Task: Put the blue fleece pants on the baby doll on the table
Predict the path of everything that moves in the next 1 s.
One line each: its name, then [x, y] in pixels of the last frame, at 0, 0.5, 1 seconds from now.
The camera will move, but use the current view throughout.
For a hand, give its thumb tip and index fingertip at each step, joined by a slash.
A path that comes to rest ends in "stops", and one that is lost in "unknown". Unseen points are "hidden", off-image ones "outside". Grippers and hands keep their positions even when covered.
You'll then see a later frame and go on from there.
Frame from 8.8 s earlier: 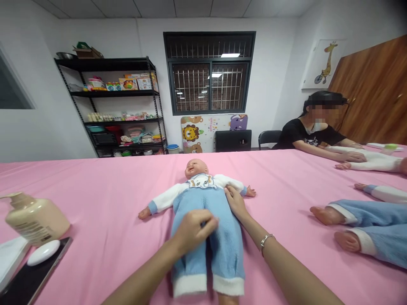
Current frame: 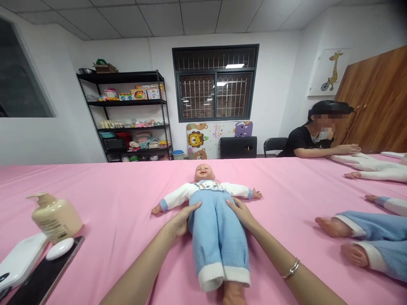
baby doll in white top: [210, 203] [158, 191] [112, 181]
blue fleece pants: [216, 229] [160, 207] [118, 190]
right hand: [226, 200]/[224, 198] [224, 203]/[223, 200] [221, 209]/[219, 206]

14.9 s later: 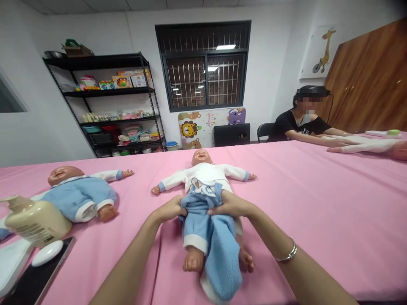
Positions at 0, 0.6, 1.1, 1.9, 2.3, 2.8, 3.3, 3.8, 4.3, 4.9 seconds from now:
blue fleece pants: [210, 229] [212, 225] [209, 221] [207, 235] [209, 240] [213, 246] [207, 237] [210, 233] [208, 231] [211, 227]
left hand: [185, 219]/[189, 216] [194, 201]/[196, 198] [193, 194]/[197, 191] [201, 212]/[212, 206] [214, 243]/[215, 238] [220, 229]/[229, 230] [202, 203]/[201, 206] [212, 205]/[208, 196] [201, 198]/[203, 198] [203, 195]/[205, 188]
right hand: [208, 217]/[201, 198] [212, 196]/[209, 194] [223, 191]/[217, 187] [220, 189]/[220, 188] [219, 197]/[214, 188] unknown

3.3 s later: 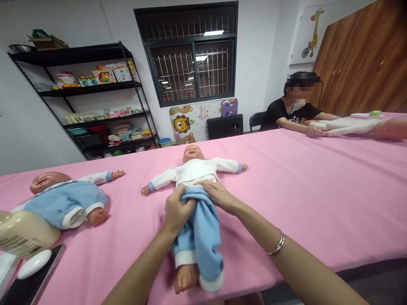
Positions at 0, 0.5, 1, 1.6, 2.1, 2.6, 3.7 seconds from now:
blue fleece pants: [198, 229] [202, 225] [200, 223] [204, 219] [202, 216] [203, 212] [203, 211]
left hand: [192, 197]/[192, 200] [202, 197]/[198, 189] [192, 191]/[194, 191] [194, 188]/[196, 181] [200, 194]/[198, 180] [199, 191]/[203, 182] [199, 191]/[195, 186]
right hand: [201, 185]/[194, 186] [208, 186]/[208, 186] [211, 197]/[206, 189] [207, 185]/[204, 181] [204, 195]/[202, 188] [209, 187]/[206, 185] [218, 198]/[212, 192]

